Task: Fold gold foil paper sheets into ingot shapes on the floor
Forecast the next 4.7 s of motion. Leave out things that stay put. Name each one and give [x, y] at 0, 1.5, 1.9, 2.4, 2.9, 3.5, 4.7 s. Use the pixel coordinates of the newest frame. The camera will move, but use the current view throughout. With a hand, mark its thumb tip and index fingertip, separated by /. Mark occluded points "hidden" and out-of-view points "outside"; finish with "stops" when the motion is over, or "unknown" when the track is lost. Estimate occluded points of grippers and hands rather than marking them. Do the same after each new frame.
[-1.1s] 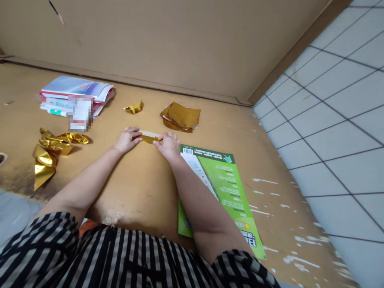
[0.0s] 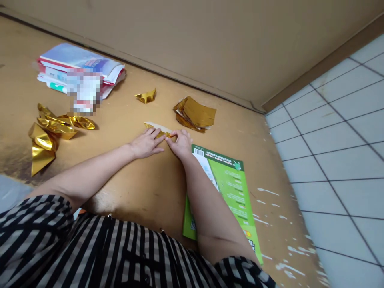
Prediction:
left hand: [163, 149]/[165, 137] [163, 152]/[165, 139] [150, 130]/[153, 129] [152, 131]/[152, 131] [153, 133]/[153, 132] [154, 134]/[154, 131] [154, 138]/[157, 132]
right hand: [165, 137]/[167, 136] [168, 137]/[164, 137] [165, 137]/[164, 136] [165, 138]/[164, 136] [163, 138]/[163, 136] [163, 138]/[163, 136] [152, 144]/[157, 135]

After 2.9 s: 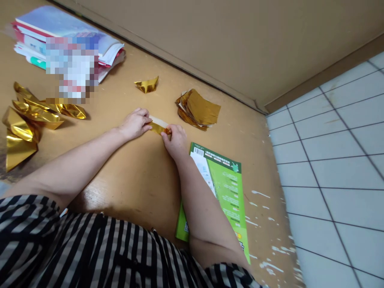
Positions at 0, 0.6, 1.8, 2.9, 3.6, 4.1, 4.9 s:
left hand: [151, 127]/[151, 125] [152, 128]/[152, 124] [152, 132]/[156, 126] [154, 135]/[159, 128] [152, 127]/[155, 130] [151, 122]/[152, 127] [149, 120]/[151, 117]
right hand: [162, 132]/[162, 130] [161, 132]/[162, 130] [150, 138]/[156, 128] [147, 140]/[155, 127] [156, 136]/[154, 127] [168, 130]/[162, 127] [169, 129]/[167, 127]

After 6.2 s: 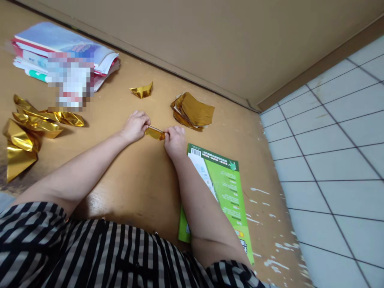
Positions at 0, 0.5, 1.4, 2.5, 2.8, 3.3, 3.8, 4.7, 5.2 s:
left hand: [146, 125]/[149, 126] [146, 128]/[148, 131] [156, 146]/[156, 130] [148, 137]/[146, 137] [147, 135]/[147, 137] [147, 136]/[146, 137] [156, 140]/[161, 133] [155, 141]/[153, 127] [151, 136]/[150, 127]
right hand: [167, 133]/[161, 133] [164, 138]/[160, 136] [159, 141]/[159, 130] [163, 139]/[158, 130] [148, 142]/[148, 130] [144, 143]/[151, 130] [147, 144]/[155, 131] stops

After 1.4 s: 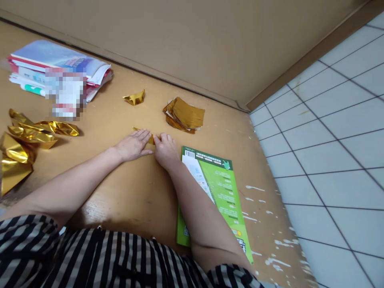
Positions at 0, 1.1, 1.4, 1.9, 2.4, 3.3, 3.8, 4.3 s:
left hand: [150, 151]/[150, 135] [142, 142]/[140, 142] [141, 141]/[141, 142] [142, 141]/[141, 142] [150, 145]/[155, 138] [150, 146]/[147, 132] [145, 141]/[144, 133] [143, 140]/[144, 142]
right hand: [154, 145]/[153, 135] [157, 144]/[152, 135] [143, 147]/[142, 136] [139, 148]/[146, 135] [142, 149]/[149, 136] stops

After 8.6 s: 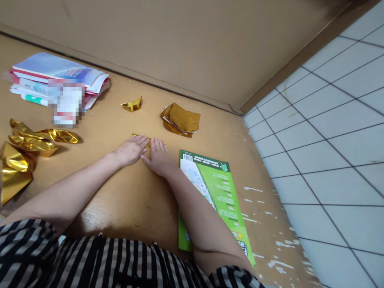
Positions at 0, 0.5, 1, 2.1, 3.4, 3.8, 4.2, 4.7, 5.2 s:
left hand: [145, 148]/[148, 140] [145, 149]/[145, 138] [145, 148]/[144, 138] [144, 144]/[141, 138] [139, 140]/[143, 143] [143, 144]/[151, 140] [141, 140]/[141, 141] [136, 134]/[137, 135] [138, 134]/[137, 134]

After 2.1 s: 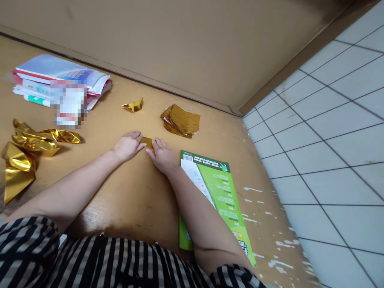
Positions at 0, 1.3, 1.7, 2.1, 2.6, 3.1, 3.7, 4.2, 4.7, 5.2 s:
left hand: [144, 144]/[142, 139] [140, 140]/[143, 143] [144, 144]/[151, 140] [142, 141]/[142, 142] [137, 135]/[138, 136] [139, 135]/[138, 135] [137, 137]/[138, 136] [134, 138]/[137, 141] [144, 145]/[147, 145] [146, 148]/[150, 143]
right hand: [145, 149]/[149, 141] [153, 142]/[150, 143] [144, 146]/[145, 136] [148, 143]/[148, 138] [154, 139]/[153, 141] [156, 140]/[155, 139] [157, 143]/[154, 140] [157, 144]/[152, 145] [151, 147]/[148, 147] [149, 149]/[148, 135]

